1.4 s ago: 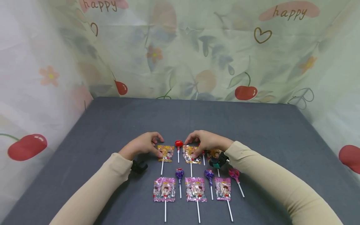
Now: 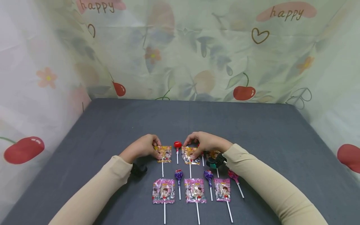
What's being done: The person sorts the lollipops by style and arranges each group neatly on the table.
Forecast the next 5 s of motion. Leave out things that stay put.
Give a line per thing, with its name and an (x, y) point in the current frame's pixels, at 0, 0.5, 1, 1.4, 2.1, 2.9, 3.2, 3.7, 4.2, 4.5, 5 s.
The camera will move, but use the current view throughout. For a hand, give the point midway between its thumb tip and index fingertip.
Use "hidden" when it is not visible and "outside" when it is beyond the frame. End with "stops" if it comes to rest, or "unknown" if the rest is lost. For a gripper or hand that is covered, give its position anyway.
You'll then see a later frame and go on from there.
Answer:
flat lollipop in orange wrapper: (164, 154) (162, 150) (160, 143) (161, 131) (164, 124) (167, 128) stops
left hand: (162, 151) (160, 146) (161, 138) (160, 124) (159, 118) (163, 123) (164, 123) (166, 128) stops

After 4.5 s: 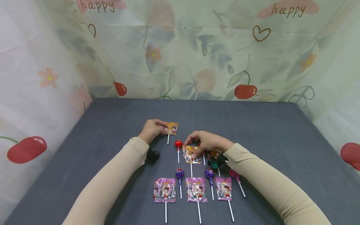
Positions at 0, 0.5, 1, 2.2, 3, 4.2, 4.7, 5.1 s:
flat lollipop in orange wrapper: (192, 155) (192, 155) (192, 154) (193, 150) (193, 130) (186, 128) stops
right hand: (188, 150) (188, 150) (188, 149) (190, 144) (193, 125) (188, 122) (188, 125) (188, 126)

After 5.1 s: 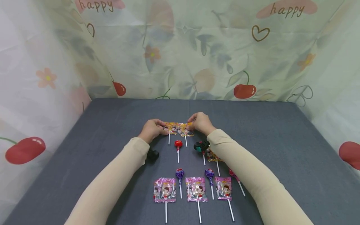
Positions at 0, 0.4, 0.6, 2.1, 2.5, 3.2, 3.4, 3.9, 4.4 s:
right hand: (188, 125) (188, 125) (188, 125) (193, 118) (204, 113) (213, 130) (213, 136) (213, 146) (212, 149)

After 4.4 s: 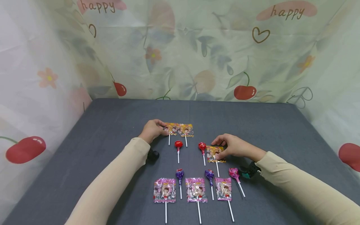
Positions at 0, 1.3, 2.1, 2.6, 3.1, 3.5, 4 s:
flat lollipop in orange wrapper: (216, 154) (216, 155) (217, 155) (218, 152) (218, 145) (218, 136) (213, 124)
right hand: (212, 150) (212, 152) (214, 152) (214, 148) (215, 140) (216, 130) (214, 117)

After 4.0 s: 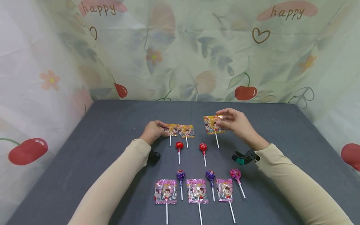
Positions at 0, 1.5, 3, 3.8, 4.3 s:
flat lollipop in orange wrapper: (214, 125) (201, 128) stops
right hand: (215, 118) (202, 121) (205, 128) (206, 123) (212, 123)

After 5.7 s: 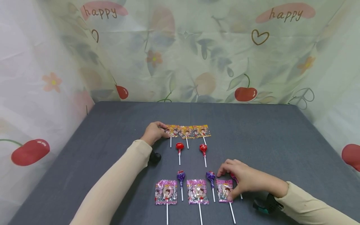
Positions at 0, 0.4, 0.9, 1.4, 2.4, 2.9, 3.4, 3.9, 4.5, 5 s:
flat lollipop in pink wrapper: (225, 191) (226, 190) (225, 183) (223, 177) (218, 146) (223, 123) (216, 123) (216, 130) stops
right hand: (221, 185) (222, 186) (221, 177) (219, 171) (216, 140) (222, 117) (216, 118) (217, 123) stops

